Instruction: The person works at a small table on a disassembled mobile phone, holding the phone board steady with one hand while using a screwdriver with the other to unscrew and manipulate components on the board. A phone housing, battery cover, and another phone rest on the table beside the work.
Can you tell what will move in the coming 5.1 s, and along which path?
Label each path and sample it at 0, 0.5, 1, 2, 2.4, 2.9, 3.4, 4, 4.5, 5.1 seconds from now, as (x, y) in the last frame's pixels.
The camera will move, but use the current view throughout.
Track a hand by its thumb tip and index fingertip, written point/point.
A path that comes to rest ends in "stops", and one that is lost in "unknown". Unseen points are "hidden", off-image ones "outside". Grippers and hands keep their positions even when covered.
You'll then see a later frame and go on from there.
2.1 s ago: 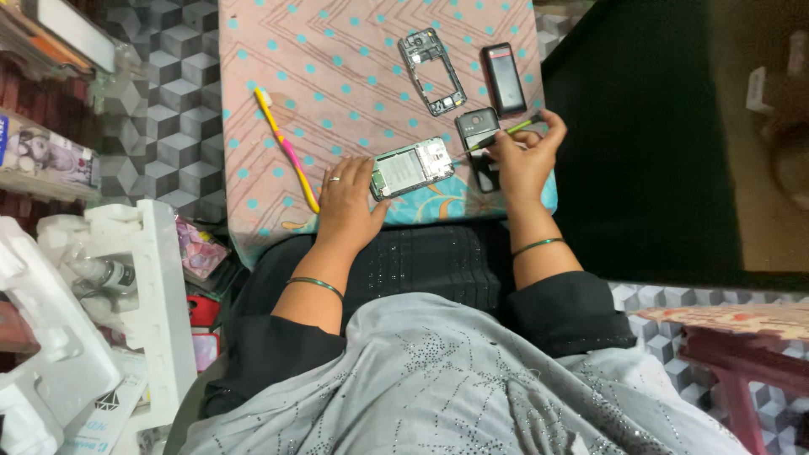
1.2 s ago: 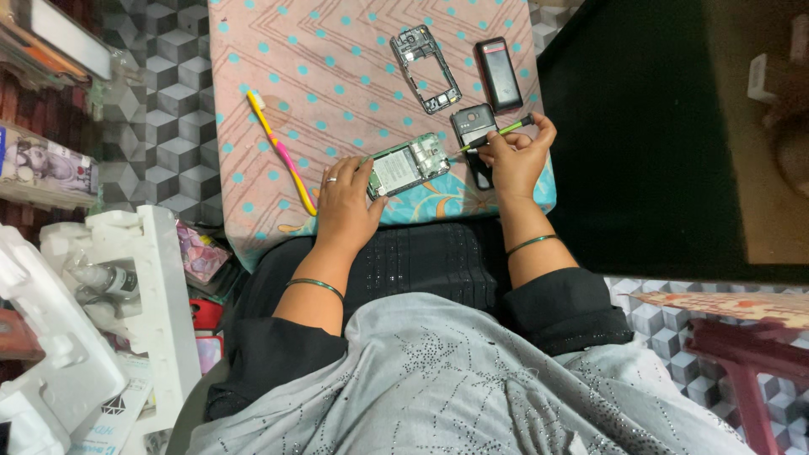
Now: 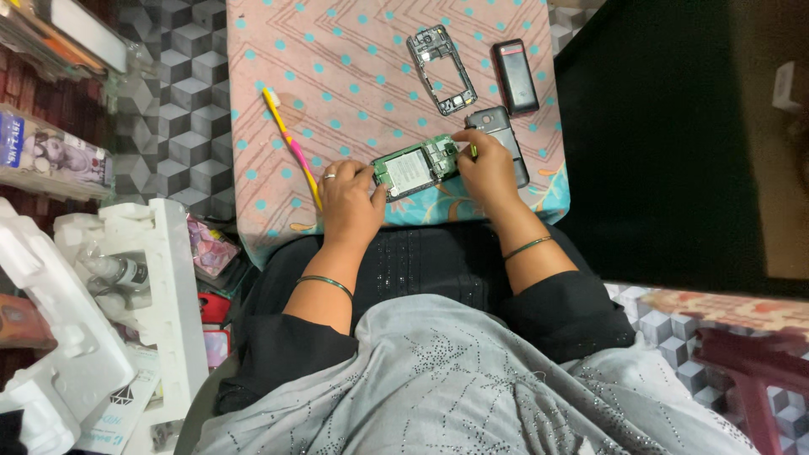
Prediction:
green and black screwdriver: (474, 152) (471, 147) (485, 142) (474, 149) (462, 150) (383, 145) (377, 140) (550, 132) (533, 157) (487, 172)
green phone circuit board: (429, 159) (424, 158) (436, 145) (430, 158) (423, 167) (387, 182) (386, 187) (424, 166) (429, 163) (433, 159)
left hand: (384, 188)/(372, 171) (383, 187)/(371, 168) (386, 189)/(368, 158) (394, 203)/(360, 143) (394, 203)/(380, 171) (392, 204)/(376, 173) (386, 206)/(372, 175) (394, 204)/(379, 175) (398, 201)/(383, 170) (396, 193)/(383, 158)
right hand: (463, 158)/(457, 137) (453, 163)/(450, 151) (464, 141)/(470, 135) (460, 155)/(459, 146) (451, 160)/(446, 151) (379, 155)/(376, 154) (376, 154)/(373, 146) (534, 125)/(543, 127) (518, 156)/(522, 154) (472, 173)/(471, 153)

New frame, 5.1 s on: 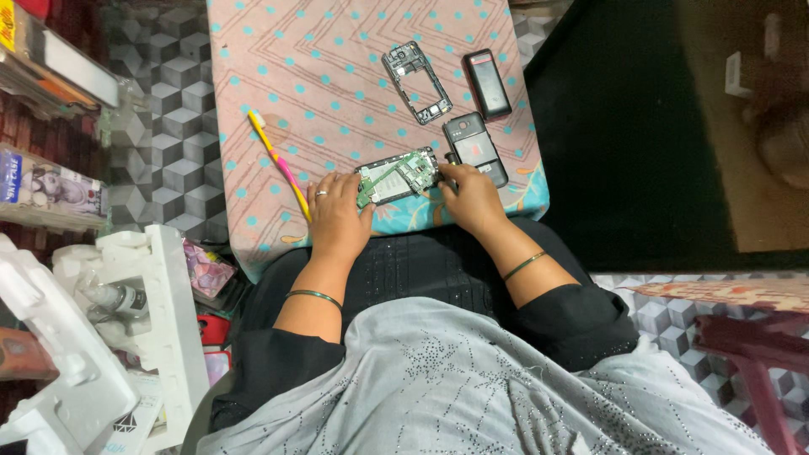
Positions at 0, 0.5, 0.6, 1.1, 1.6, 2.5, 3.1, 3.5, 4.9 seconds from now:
green and black screwdriver: (456, 183) (458, 188) (460, 189) (460, 187) (457, 192) (446, 185) (441, 186) (453, 186) (463, 156)
green phone circuit board: (404, 173) (402, 175) (403, 175) (392, 169) (394, 180) (394, 177) (385, 178) (385, 178) (380, 169)
opened phone chassis with silver plate: (398, 177) (396, 180) (396, 179) (394, 176) (393, 188) (392, 183) (380, 184) stops
left hand: (371, 207)/(357, 174) (365, 211)/(359, 187) (364, 208)/(358, 189) (365, 208)/(351, 188) (368, 211)/(349, 176) (370, 217)/(352, 194) (357, 217)/(350, 211) (360, 219)/(350, 205) (348, 198)/(340, 189)
right hand: (442, 185)/(440, 166) (442, 192)/(440, 172) (441, 192)/(440, 171) (441, 187)/(442, 163) (441, 190)/(437, 171) (435, 192)/(432, 158) (433, 191)/(435, 172) (449, 166)/(451, 166) (449, 148)/(451, 144)

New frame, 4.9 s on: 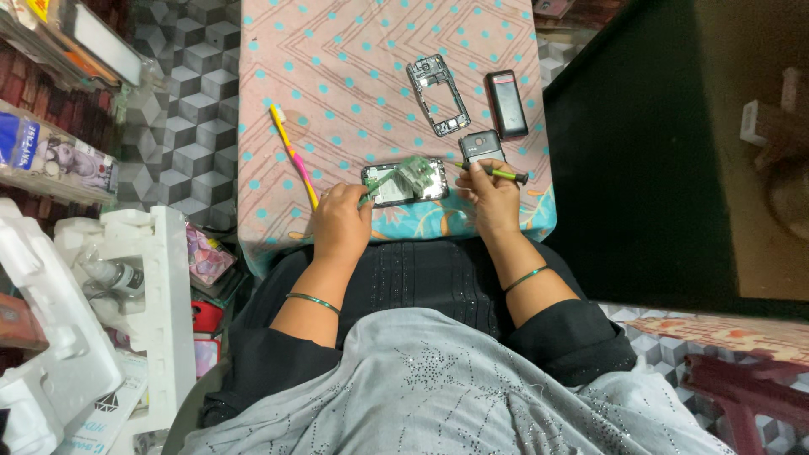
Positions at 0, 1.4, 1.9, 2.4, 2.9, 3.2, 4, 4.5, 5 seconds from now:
green and black screwdriver: (488, 171) (468, 170) (467, 168) (466, 168) (463, 167) (470, 167) (461, 169) (446, 183) (438, 193)
left hand: (371, 202)/(365, 192) (408, 204)/(393, 158) (401, 211)/(376, 163) (366, 191)/(368, 161) (366, 198)/(366, 167) (411, 205)/(388, 161) (405, 208)/(390, 161) (403, 211)/(386, 165) (400, 213)/(383, 167)
right hand: (475, 162)/(477, 157) (453, 164)/(454, 161) (451, 160)/(455, 157) (452, 162)/(452, 161) (452, 163)/(452, 158) (456, 160)/(458, 155) (442, 162)/(444, 159) (426, 186)/(431, 177) (418, 197)/(421, 186)

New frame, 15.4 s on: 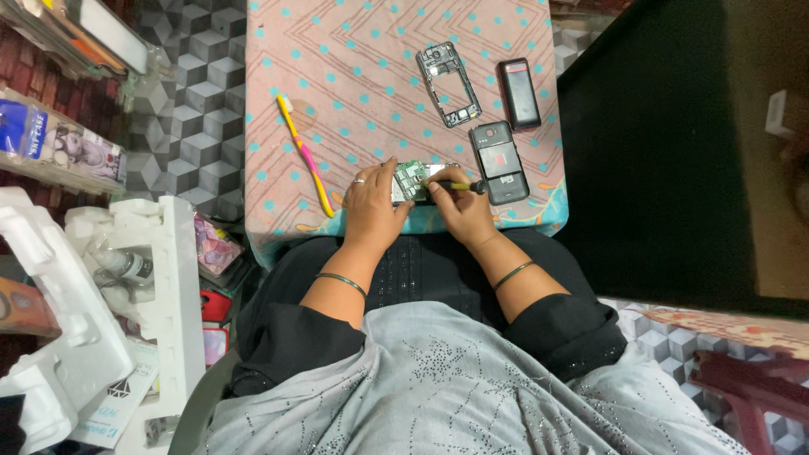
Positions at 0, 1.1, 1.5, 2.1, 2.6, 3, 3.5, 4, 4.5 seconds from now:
green and black screwdriver: (454, 186) (447, 187) (447, 186) (448, 185) (457, 180) (453, 186) (458, 182) (466, 179) (441, 197)
right hand: (431, 186)/(431, 181) (428, 187)/(428, 179) (427, 186)/(426, 178) (428, 186)/(428, 180) (436, 176)/(435, 173) (430, 183)/(432, 174) (435, 178)/(440, 174) (442, 174)/(445, 168) (419, 195)/(421, 179)

